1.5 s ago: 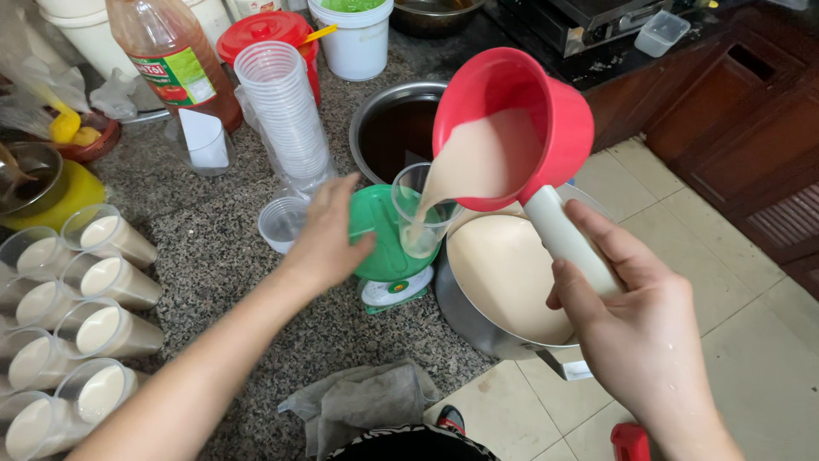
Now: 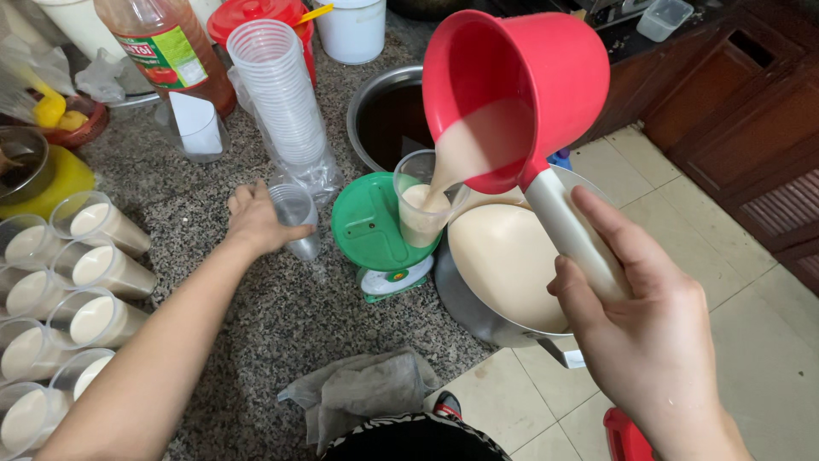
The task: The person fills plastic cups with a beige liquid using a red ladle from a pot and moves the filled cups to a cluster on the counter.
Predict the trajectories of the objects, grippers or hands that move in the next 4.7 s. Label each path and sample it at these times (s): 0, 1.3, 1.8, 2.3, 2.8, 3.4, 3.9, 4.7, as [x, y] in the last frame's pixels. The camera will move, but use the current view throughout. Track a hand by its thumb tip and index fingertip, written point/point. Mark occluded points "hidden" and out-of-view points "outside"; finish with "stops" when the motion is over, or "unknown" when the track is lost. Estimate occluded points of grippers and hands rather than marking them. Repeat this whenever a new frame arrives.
red ladle with white handle: [516, 109] [497, 107] [545, 242] [498, 260] [586, 151] [511, 117] [501, 122] [550, 121]
clear plastic cup: [293, 215] [295, 218] [245, 160] [304, 289] [327, 352] [326, 345] [328, 342] [326, 326]
left hand: [312, 230]/[253, 177] [313, 232]/[266, 199] [267, 187]/[195, 121] [326, 327]/[268, 237] [338, 388]/[299, 313] [341, 374]/[304, 320] [343, 375]/[306, 318] [341, 363]/[285, 284]
right hand: [572, 272]/[584, 195] [581, 279]/[600, 207] [591, 309]/[574, 269] [555, 305]/[542, 287] [681, 272]/[672, 233] [574, 261]/[600, 204] [566, 264]/[589, 205] [630, 254]/[642, 207]

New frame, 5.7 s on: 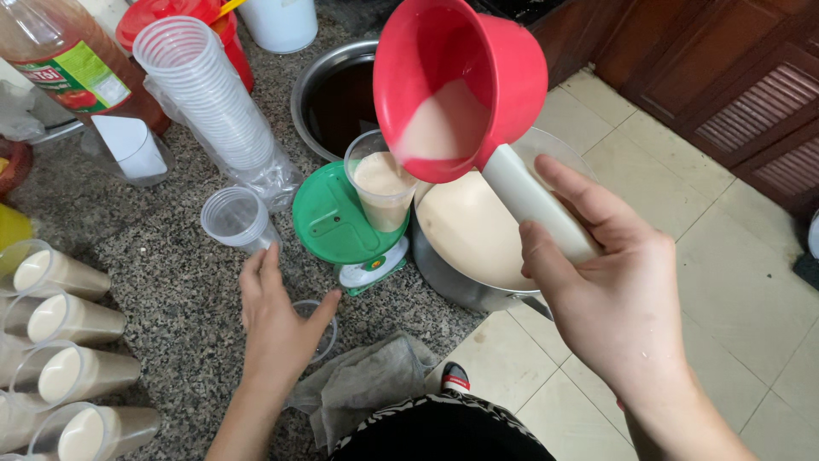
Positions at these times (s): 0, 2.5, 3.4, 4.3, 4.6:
red ladle with white handle: [461, 92] hidden [528, 166] [504, 209] [463, 230]
clear plastic cup: [383, 182] outside outside stops
clear plastic cup: [314, 332] [314, 332] [314, 332] [323, 193] [355, 182]
left hand: [334, 295]/[270, 244] outside [316, 371]/[241, 308] [349, 226]/[242, 127] [376, 208]/[298, 108]

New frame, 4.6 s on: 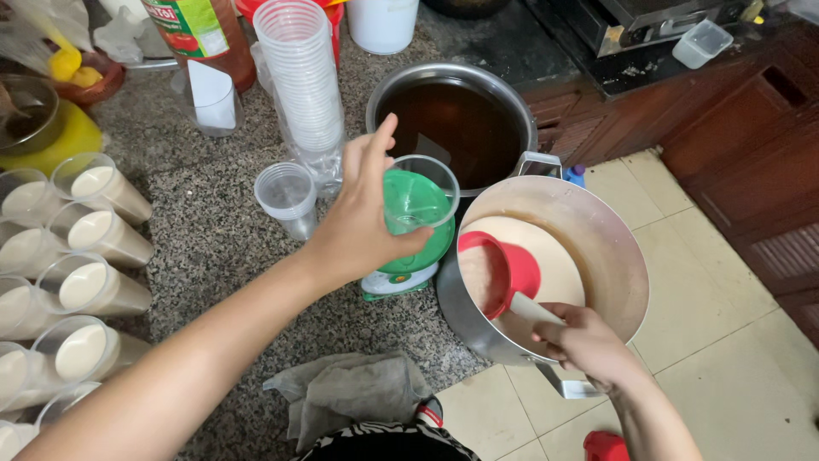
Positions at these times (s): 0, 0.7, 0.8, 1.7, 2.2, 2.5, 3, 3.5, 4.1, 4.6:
red ladle with white handle: [499, 275] [608, 234] [635, 206] [559, 150] [571, 138] [573, 137] [582, 146] [584, 149] [581, 147] [575, 151]
clear plastic cup: [417, 199] [444, 194] [451, 193] [449, 196] [451, 198] [450, 199] [446, 203] stops
left hand: [431, 230]/[392, 115] [454, 231]/[413, 128] [455, 234]/[415, 140] [453, 236]/[437, 173] [450, 239]/[430, 173] [444, 244]/[429, 173] stops
right hand: [545, 334]/[533, 321] [695, 372]/[677, 365] [723, 357]/[716, 364] [643, 307]/[631, 248] [649, 295]/[641, 236] [651, 293]/[648, 233] [651, 297]/[660, 230] [642, 299]/[649, 225] [640, 296]/[650, 222] [638, 295]/[642, 225]

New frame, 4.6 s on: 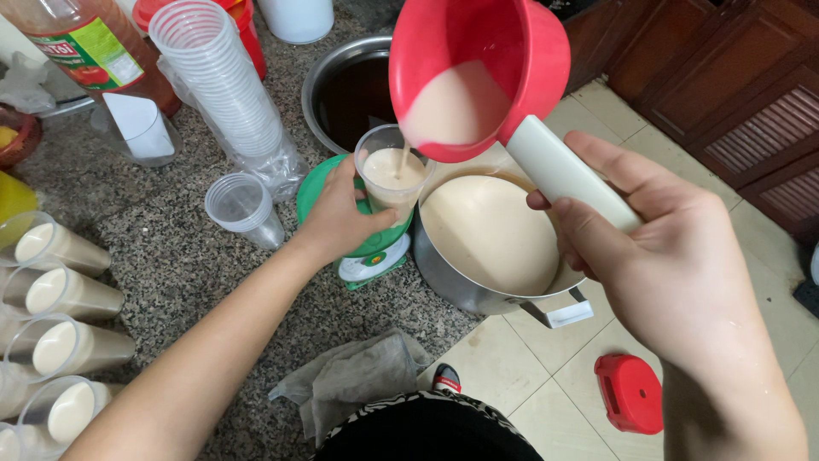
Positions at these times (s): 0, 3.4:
clear plastic cup: [392, 172] [88, 202]
left hand: [396, 214]/[369, 150] [115, 203]/[35, 161]

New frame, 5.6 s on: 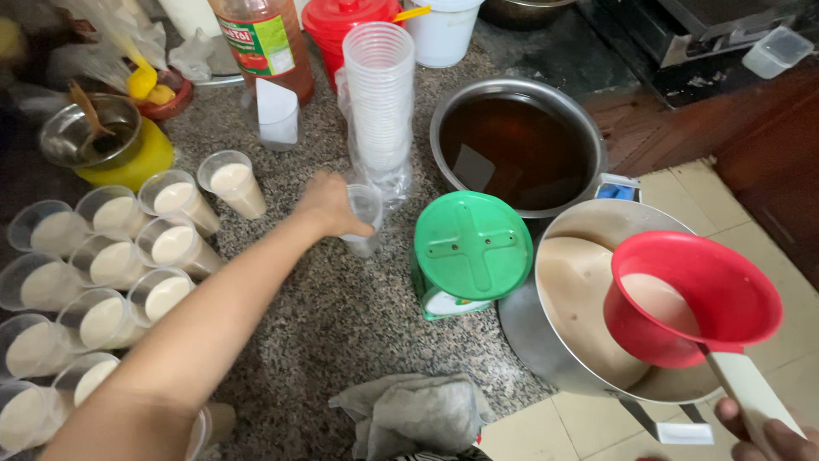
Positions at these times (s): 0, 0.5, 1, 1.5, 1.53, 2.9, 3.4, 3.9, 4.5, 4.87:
red ladle with white handle: hidden [677, 292] [637, 311] [654, 311] [652, 311] [753, 225] [702, 188] [715, 175] [744, 174] [732, 181]
clear plastic cup: [361, 215] [361, 224] [355, 162] [462, 206] [468, 207] [533, 226] stops
left hand: [371, 235]/[339, 194] [379, 238]/[334, 191] [379, 204]/[340, 118] [494, 244]/[451, 140] [497, 246]/[455, 144] [566, 270]/[521, 172] [559, 269]/[514, 170] [560, 271]/[515, 169] [549, 276]/[508, 175] [540, 279]/[500, 184]

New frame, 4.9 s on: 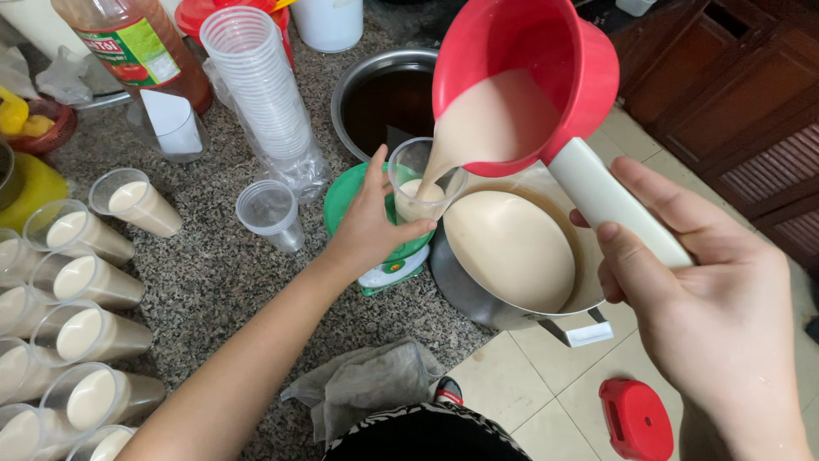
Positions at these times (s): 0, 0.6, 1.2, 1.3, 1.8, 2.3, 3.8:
red ladle with white handle: [525, 90] [524, 89] [518, 98] [518, 98] [516, 100] [508, 101] [567, 236]
clear plastic cup: [425, 183] [425, 183] [423, 184] [423, 184] [422, 185] [421, 186] [128, 231]
left hand: [433, 226]/[382, 146] [430, 227]/[382, 152] [425, 229]/[384, 155] [424, 229]/[382, 156] [422, 230]/[379, 158] [422, 231]/[378, 157] [148, 237]/[40, 179]
right hand: [613, 228]/[623, 165] [608, 231]/[618, 164] [597, 238]/[606, 173] [597, 238]/[606, 173] [597, 239]/[600, 171] [616, 221]/[612, 165] [633, 283]/[608, 271]

